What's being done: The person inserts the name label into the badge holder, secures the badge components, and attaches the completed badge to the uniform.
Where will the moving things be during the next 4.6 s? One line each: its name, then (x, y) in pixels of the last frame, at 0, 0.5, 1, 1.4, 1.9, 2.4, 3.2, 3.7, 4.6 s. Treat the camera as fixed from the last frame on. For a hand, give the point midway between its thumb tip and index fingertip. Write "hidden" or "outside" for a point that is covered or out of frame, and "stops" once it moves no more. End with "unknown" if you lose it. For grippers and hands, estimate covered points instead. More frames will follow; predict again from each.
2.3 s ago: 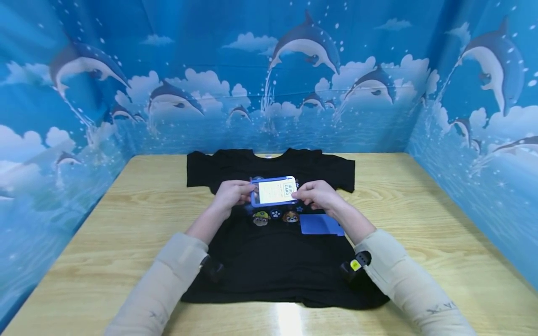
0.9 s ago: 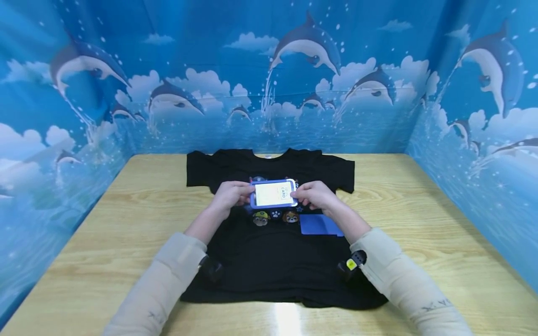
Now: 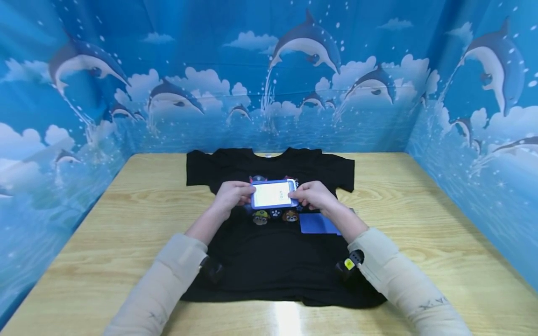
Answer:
right hand: (291, 197) (292, 196) (293, 195) (307, 191) (328, 196) (334, 204) (333, 215) (333, 218) (336, 218)

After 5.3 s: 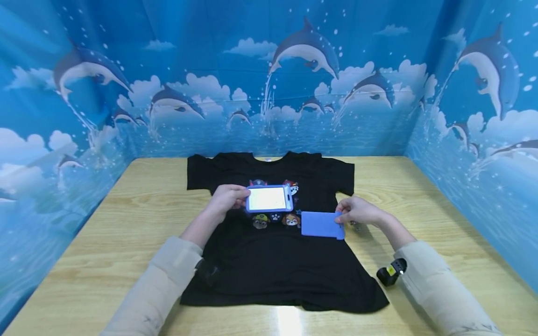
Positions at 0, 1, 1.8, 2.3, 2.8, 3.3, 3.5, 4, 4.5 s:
blue badge back cover: (323, 225) (326, 204) (317, 198) (310, 201) stops
right hand: (335, 218) (341, 195) (332, 188) (325, 191) stops

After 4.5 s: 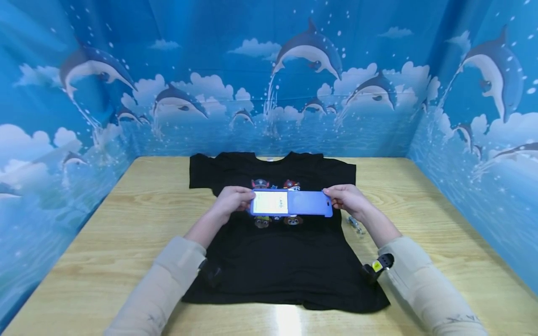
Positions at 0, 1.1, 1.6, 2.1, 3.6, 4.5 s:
blue badge back cover: (309, 203) (309, 202) (309, 203) (307, 205) (304, 204) (299, 200)

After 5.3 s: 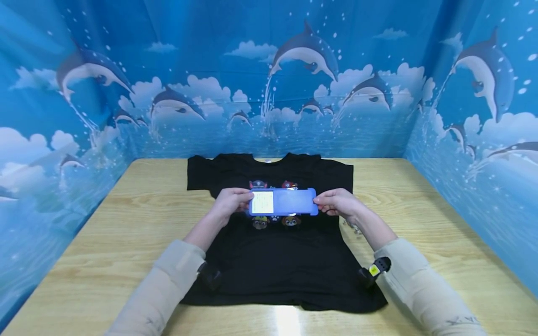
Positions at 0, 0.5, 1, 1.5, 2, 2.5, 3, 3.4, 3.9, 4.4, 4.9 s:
blue badge back cover: (295, 202) (293, 202) (291, 202) (288, 201) (286, 201) (284, 201) (285, 202) (284, 201) (284, 202) stops
right hand: (313, 202) (311, 202) (309, 202) (306, 201) (304, 200) stops

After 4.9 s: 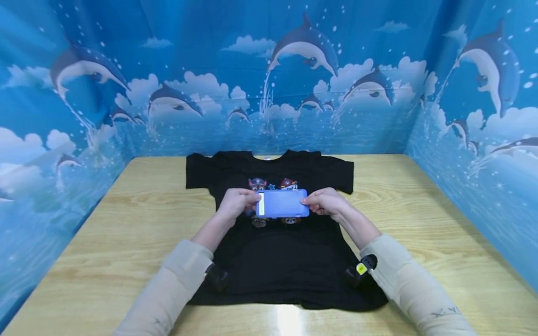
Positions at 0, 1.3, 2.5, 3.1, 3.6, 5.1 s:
blue badge holder frame: (261, 205) (260, 204) (275, 202) stops
right hand: (302, 203) (299, 203) (300, 201) (300, 200) (298, 203) (332, 194)

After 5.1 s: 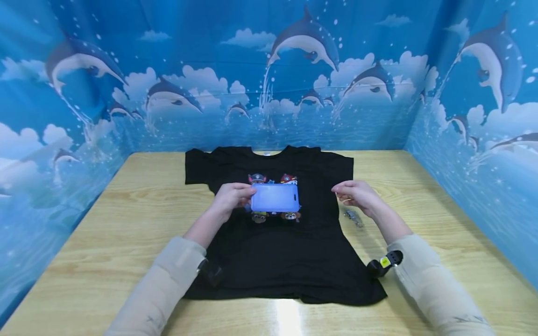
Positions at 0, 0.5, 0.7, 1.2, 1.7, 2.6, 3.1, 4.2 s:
small metal badge clip: (352, 217) (352, 217) (352, 217) (352, 217) (353, 217) (355, 211) (353, 204) (331, 199)
right hand: (332, 190) (348, 196) (350, 203) (348, 213) (350, 216) (354, 211) (351, 203) (326, 192)

